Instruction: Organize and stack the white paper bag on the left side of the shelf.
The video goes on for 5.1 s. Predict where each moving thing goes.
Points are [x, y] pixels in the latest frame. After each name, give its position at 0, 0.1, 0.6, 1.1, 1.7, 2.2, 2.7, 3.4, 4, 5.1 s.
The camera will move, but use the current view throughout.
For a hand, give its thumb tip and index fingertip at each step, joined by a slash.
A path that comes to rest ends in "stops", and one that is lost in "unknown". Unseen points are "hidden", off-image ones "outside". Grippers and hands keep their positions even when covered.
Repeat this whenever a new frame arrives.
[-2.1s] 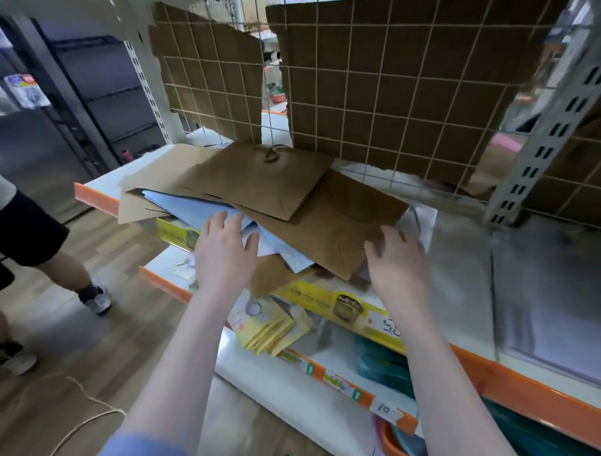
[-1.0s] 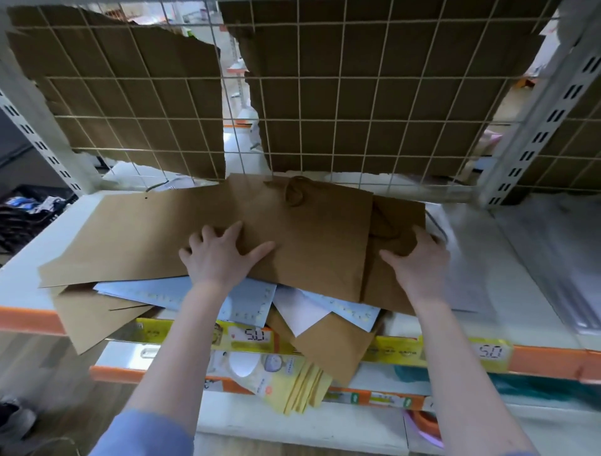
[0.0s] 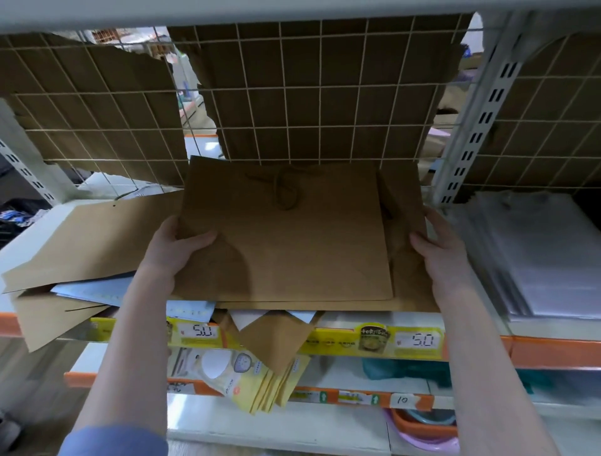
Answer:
brown paper bag with cord handle: [285, 232] [294, 234] [329, 262] [406, 316] outside outside outside outside [600, 240] outside
brown paper bag: [402, 235] [415, 237] [489, 285] outside outside outside outside hidden hidden hidden
left hand: [219, 231]/[200, 218] [225, 236]/[211, 224] [261, 265]/[246, 247] [343, 337]/[326, 310] outside outside outside outside outside outside
right hand: [411, 238]/[418, 207] [422, 239]/[429, 209] [490, 274]/[506, 243] outside outside outside outside outside outside outside

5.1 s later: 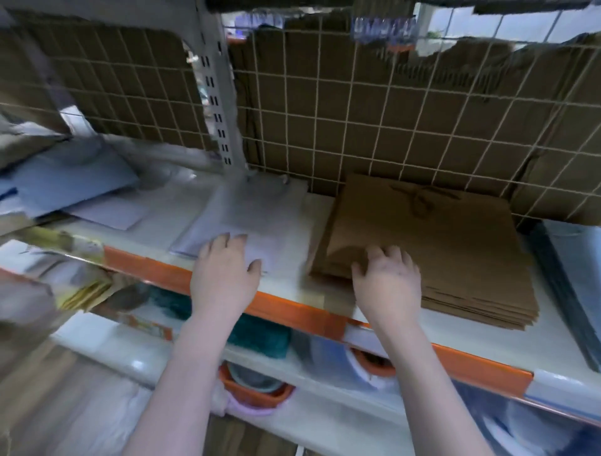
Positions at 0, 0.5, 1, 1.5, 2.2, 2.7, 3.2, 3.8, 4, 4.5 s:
plain brown paper bag: [21, 148] [21, 148] [21, 148] [21, 148] [45, 167] [65, 193] [69, 193] [81, 197] [83, 198] [82, 211]
light blue Prince paper bag: [70, 174] [70, 174] [70, 174] [70, 174] [88, 183] [94, 190] [103, 190] [113, 196] [115, 202] [111, 213]
left hand: [255, 257]/[242, 230] [13, 249]/[10, 233] outside [20, 173]/[14, 158] [25, 186]/[42, 176] [21, 161]/[12, 158] [17, 165]/[12, 163] [8, 172]/outside [9, 170]/outside outside
right hand: [358, 269]/[369, 266] [127, 248]/[150, 240] [93, 197]/[114, 190] [79, 189]/[122, 183] [95, 187]/[97, 178] [98, 189]/[115, 177] [105, 197]/[131, 192] [74, 189]/[128, 169] [90, 191]/[137, 175] [107, 199]/[136, 201]

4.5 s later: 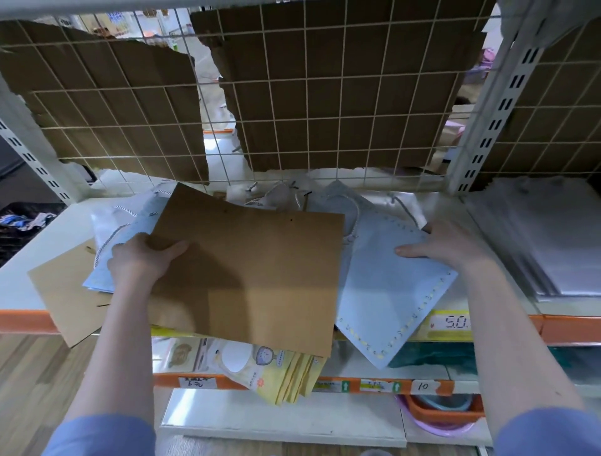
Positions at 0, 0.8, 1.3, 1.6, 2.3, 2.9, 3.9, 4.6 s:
plain brown paper bag: [239, 273] [229, 243] [294, 251] [303, 253] [371, 313] outside outside outside
light blue Prince paper bag: [380, 268] [392, 244] [408, 258] [427, 291] outside outside outside outside
left hand: [187, 237]/[163, 247] [149, 227]/[139, 241] [216, 231]/[203, 244] [225, 239]/[205, 249] [285, 312]/[251, 308] outside outside outside
right hand: [392, 253]/[415, 246] [434, 241]/[446, 252] [412, 252]/[423, 267] [440, 263]/[446, 262] outside outside outside outside

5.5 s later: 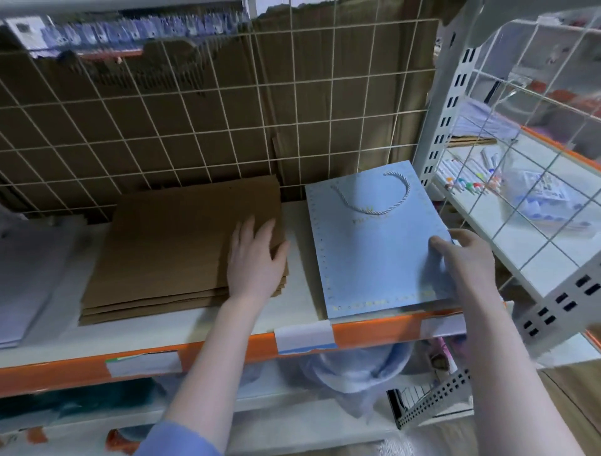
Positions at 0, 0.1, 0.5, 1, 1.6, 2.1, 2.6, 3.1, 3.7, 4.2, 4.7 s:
light blue Prince paper bag: [377, 240] [377, 235] [374, 236] [370, 235] [380, 207] stops
left hand: [286, 237]/[272, 215] [318, 238]/[303, 214] [355, 252]/[332, 230] [354, 239]/[337, 220] [280, 288]/[264, 261] outside outside outside outside outside outside
right hand: [431, 236]/[436, 230] [435, 231]/[438, 224] [439, 229]/[440, 221] [444, 239]/[447, 246] [349, 296]/[360, 294] outside/[2, 355] outside outside outside outside outside

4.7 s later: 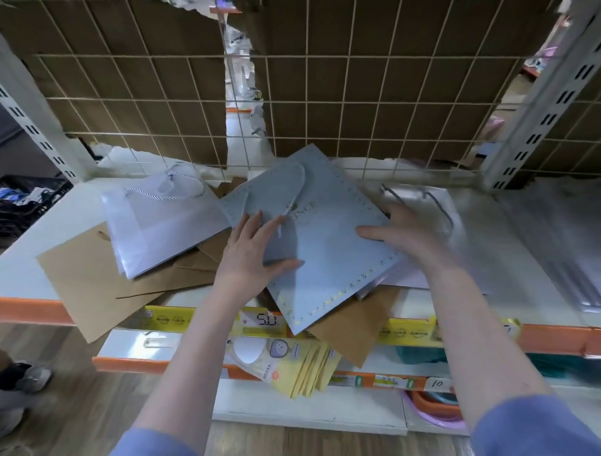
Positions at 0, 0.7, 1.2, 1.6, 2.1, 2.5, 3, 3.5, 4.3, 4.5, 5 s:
light blue Prince paper bag: [315, 235] [431, 225] [453, 227] [486, 229] outside outside outside outside outside outside outside
translucent white gift bag: [344, 229] [324, 231] [333, 217] [370, 231] [450, 256] [546, 248] outside [590, 237] [600, 234] stops
left hand: [304, 259]/[281, 211] [362, 241]/[302, 230] [329, 234]/[315, 223] [345, 248]/[342, 231] [428, 268]/[420, 250] [538, 251]/[503, 225] outside/[593, 225] [596, 244]/[560, 214] outside outside outside
right hand: [354, 227]/[362, 215] [481, 229]/[484, 219] [506, 235]/[503, 222] [569, 232]/[565, 209] outside outside outside outside outside outside outside

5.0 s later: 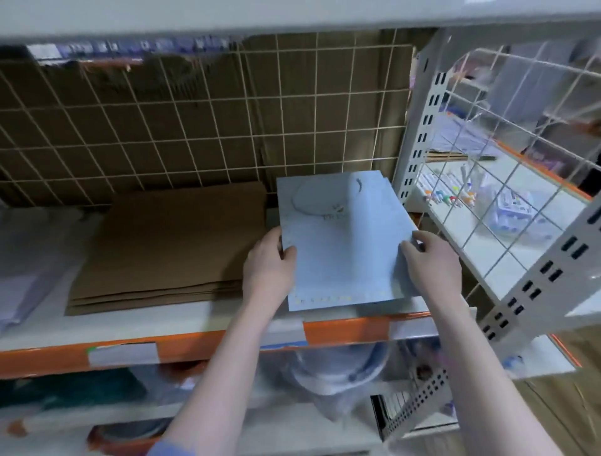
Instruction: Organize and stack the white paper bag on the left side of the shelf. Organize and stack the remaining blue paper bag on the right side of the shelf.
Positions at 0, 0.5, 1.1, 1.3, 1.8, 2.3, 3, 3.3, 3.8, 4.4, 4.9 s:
light blue Prince paper bag: [346, 240] [361, 235] [362, 233] [362, 233] [362, 233] hidden hidden hidden hidden hidden hidden
left hand: [290, 242]/[291, 230] [315, 252]/[307, 232] [322, 253]/[311, 230] [289, 269]/[275, 246] [34, 330]/[15, 302] outside outside outside outside outside outside
right hand: [409, 239]/[411, 229] [415, 238]/[417, 237] [410, 247]/[415, 233] [368, 274]/[370, 269] [151, 320]/[165, 311] outside outside outside outside outside outside

